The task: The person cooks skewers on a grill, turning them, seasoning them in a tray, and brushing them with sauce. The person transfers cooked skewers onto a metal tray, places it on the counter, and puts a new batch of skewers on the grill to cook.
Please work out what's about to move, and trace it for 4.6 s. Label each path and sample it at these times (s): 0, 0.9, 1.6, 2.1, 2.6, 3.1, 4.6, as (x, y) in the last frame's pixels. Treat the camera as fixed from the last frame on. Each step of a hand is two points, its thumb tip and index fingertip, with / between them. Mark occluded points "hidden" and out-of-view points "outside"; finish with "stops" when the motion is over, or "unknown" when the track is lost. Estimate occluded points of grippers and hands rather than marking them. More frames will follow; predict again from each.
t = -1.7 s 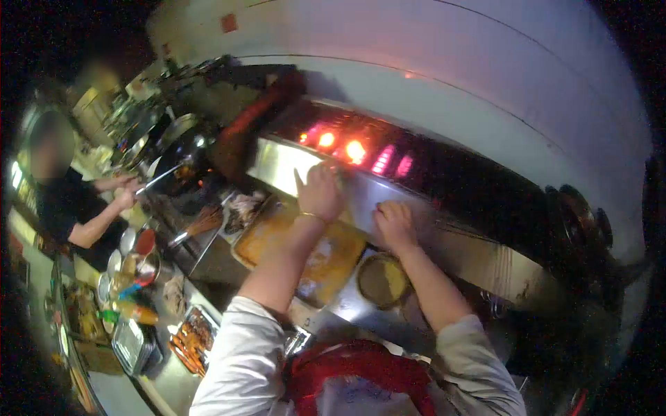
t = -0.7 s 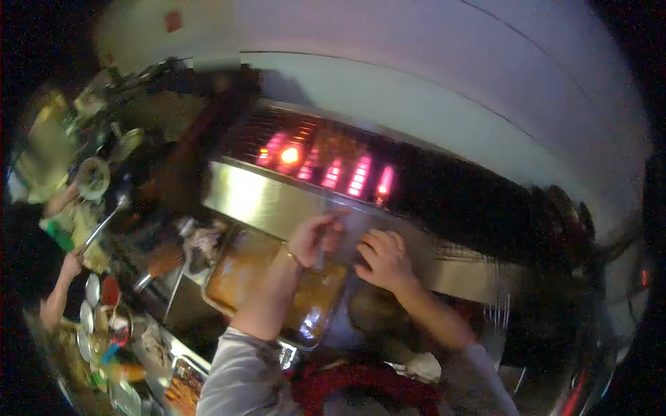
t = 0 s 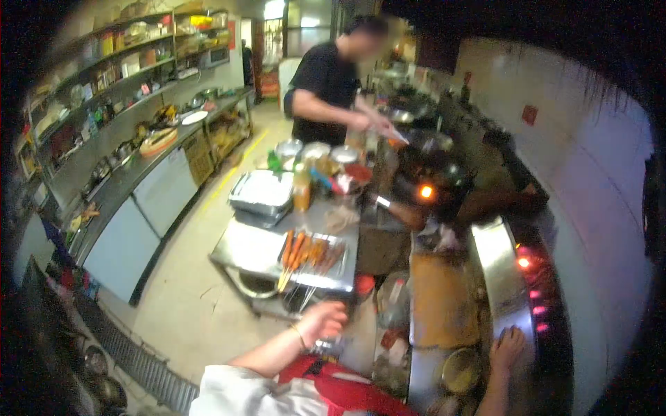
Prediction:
bunch of grilled meat on metal skewers: hidden hidden hidden hidden hidden (558, 288) (552, 268)
left hand: (335, 308)/(342, 307) (268, 231)/(277, 229) (153, 156)/(179, 179) (223, 241)/(231, 235) (268, 251)/(278, 245) (524, 310)/(528, 288) (513, 279)/(515, 291)
right hand: (499, 342)/(508, 331) (371, 324)/(382, 314) (307, 167)/(316, 157) (322, 280)/(333, 266) (400, 391)/(410, 385) (461, 402)/(468, 396) (473, 363)/(477, 359)

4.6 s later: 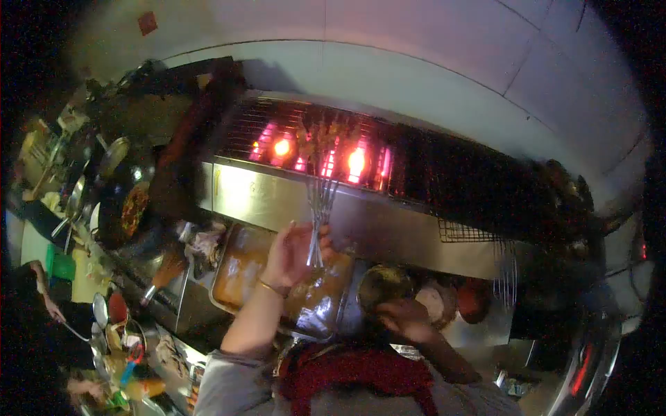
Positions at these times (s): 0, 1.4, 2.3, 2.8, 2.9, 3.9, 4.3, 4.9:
bunch of grilled meat on metal skewers: (323, 148) hidden (323, 136) (311, 146) (310, 147) (196, 392) (200, 406) (205, 400)
metal tray with cooked sausages and skewers: (196, 391) (196, 391) (196, 391) (196, 391) (196, 391) (196, 391) (211, 401) (214, 397)

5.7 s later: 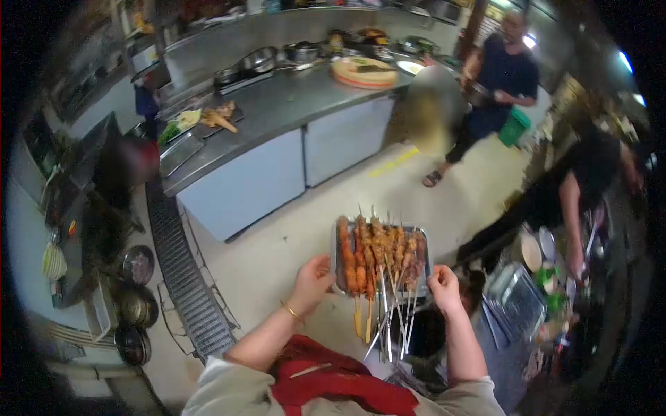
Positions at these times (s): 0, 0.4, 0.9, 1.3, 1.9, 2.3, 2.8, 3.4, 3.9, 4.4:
bunch of grilled meat on metal skewers: (385, 249) (288, 110) (278, 97) (273, 91) stops
metal tray with cooked sausages and skewers: (381, 257) (289, 115) (279, 99) (271, 93) stops
bundle of thin bamboo skewers: (218, 119) (218, 119) (218, 119) (216, 119) (175, 97) (280, 176) outside hidden hidden (573, 395)
bunch of raw meat on metal skewers: (227, 110) (227, 110) (227, 110) (227, 110) (229, 101) (287, 285) hidden hidden hidden hidden
left hand: (332, 272)/(330, 253) (259, 124)/(261, 117) (261, 109)/(260, 107) (232, 130)/(224, 131) (184, 115)/(191, 117) (251, 235)/(263, 235) outside unknown
right hand: (433, 276)/(431, 274) (329, 116)/(331, 117) (306, 94)/(305, 92) (245, 120)/(245, 123) (223, 134)/(224, 136) (259, 344)/(260, 344) unknown

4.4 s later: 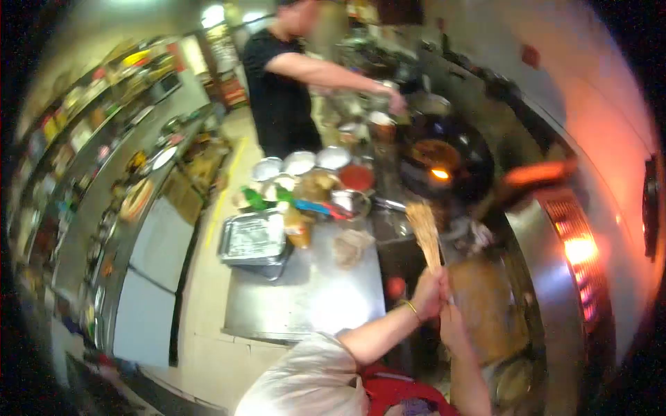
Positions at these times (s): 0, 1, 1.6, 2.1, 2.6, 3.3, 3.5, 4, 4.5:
bundle of thin bamboo skewers: (426, 234) hidden hidden (167, 212) (566, 267) (596, 379) hidden hidden hidden

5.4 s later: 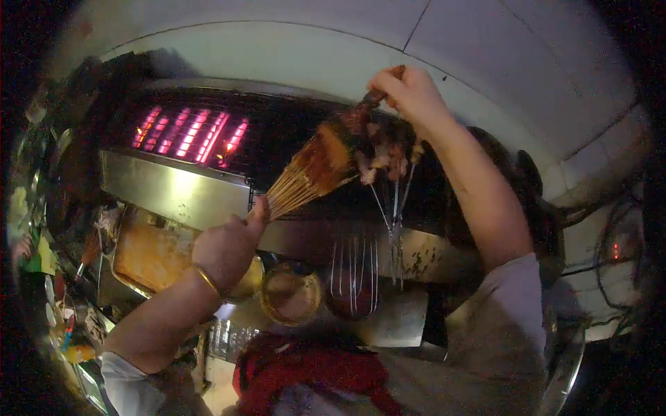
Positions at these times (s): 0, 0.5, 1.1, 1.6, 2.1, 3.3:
bundle of thin bamboo skewers: (305, 177) (308, 175) (315, 173) (313, 176) (300, 179) (268, 153)
wide basting brush: (352, 123) (379, 133) hidden hidden (319, 138) (407, 82)
left hand: (241, 236)/(257, 202) (235, 239)/(249, 203) (292, 240)/(301, 240) (294, 239)/(305, 237) (283, 240)/(295, 238) (217, 231)/(217, 201)
right hand: (369, 89)/(370, 96) (423, 99)/(420, 105) (534, 177)/(540, 174) (541, 158)/(540, 159) (347, 90)/(348, 96) (478, 99)/(464, 97)

